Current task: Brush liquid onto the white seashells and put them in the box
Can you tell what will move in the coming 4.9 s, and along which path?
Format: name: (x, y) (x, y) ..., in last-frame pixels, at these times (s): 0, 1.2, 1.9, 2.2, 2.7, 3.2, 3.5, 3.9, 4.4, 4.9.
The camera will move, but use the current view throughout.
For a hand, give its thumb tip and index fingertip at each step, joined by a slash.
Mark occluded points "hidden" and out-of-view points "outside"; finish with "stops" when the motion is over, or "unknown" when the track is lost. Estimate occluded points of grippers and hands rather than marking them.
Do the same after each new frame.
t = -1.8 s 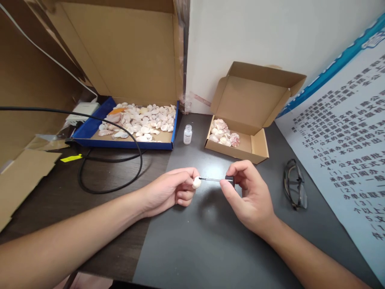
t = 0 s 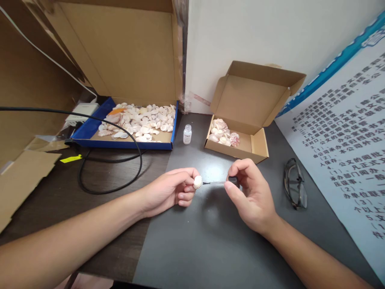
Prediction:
right hand: (224, 182)/(232, 181) (223, 185)/(233, 185) (221, 184)/(229, 184) (221, 184)/(231, 184) (223, 184)/(236, 185) (219, 187)/(232, 188) (219, 188)/(231, 189) (221, 185)/(233, 187) (220, 186)/(231, 187) (218, 187)/(228, 186)

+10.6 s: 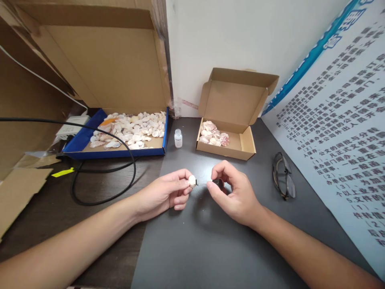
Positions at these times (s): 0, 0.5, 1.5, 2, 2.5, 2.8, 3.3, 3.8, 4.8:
small white seashell: (192, 181) (192, 180) (191, 180) (190, 174) (189, 175) (187, 172) (188, 172) (191, 174) (194, 176)
thin brush with black cap handle: (209, 183) (208, 182) (208, 182) (207, 177) (204, 174) (203, 173) (203, 172) (206, 172) (209, 170)
left hand: (193, 184)/(191, 185) (193, 183)/(191, 184) (198, 181)/(189, 182) (198, 176)/(188, 177) (193, 176)/(188, 177) (187, 178)/(184, 175) (189, 177)/(184, 174) (194, 178)/(189, 176) (198, 180)/(192, 180)
right hand: (207, 184)/(214, 183) (207, 184)/(213, 183) (206, 181)/(212, 179) (207, 179)/(214, 177) (204, 173)/(210, 173) (205, 172)/(210, 172) (204, 173)/(209, 171) (207, 171)/(211, 169) (210, 171)/(215, 168)

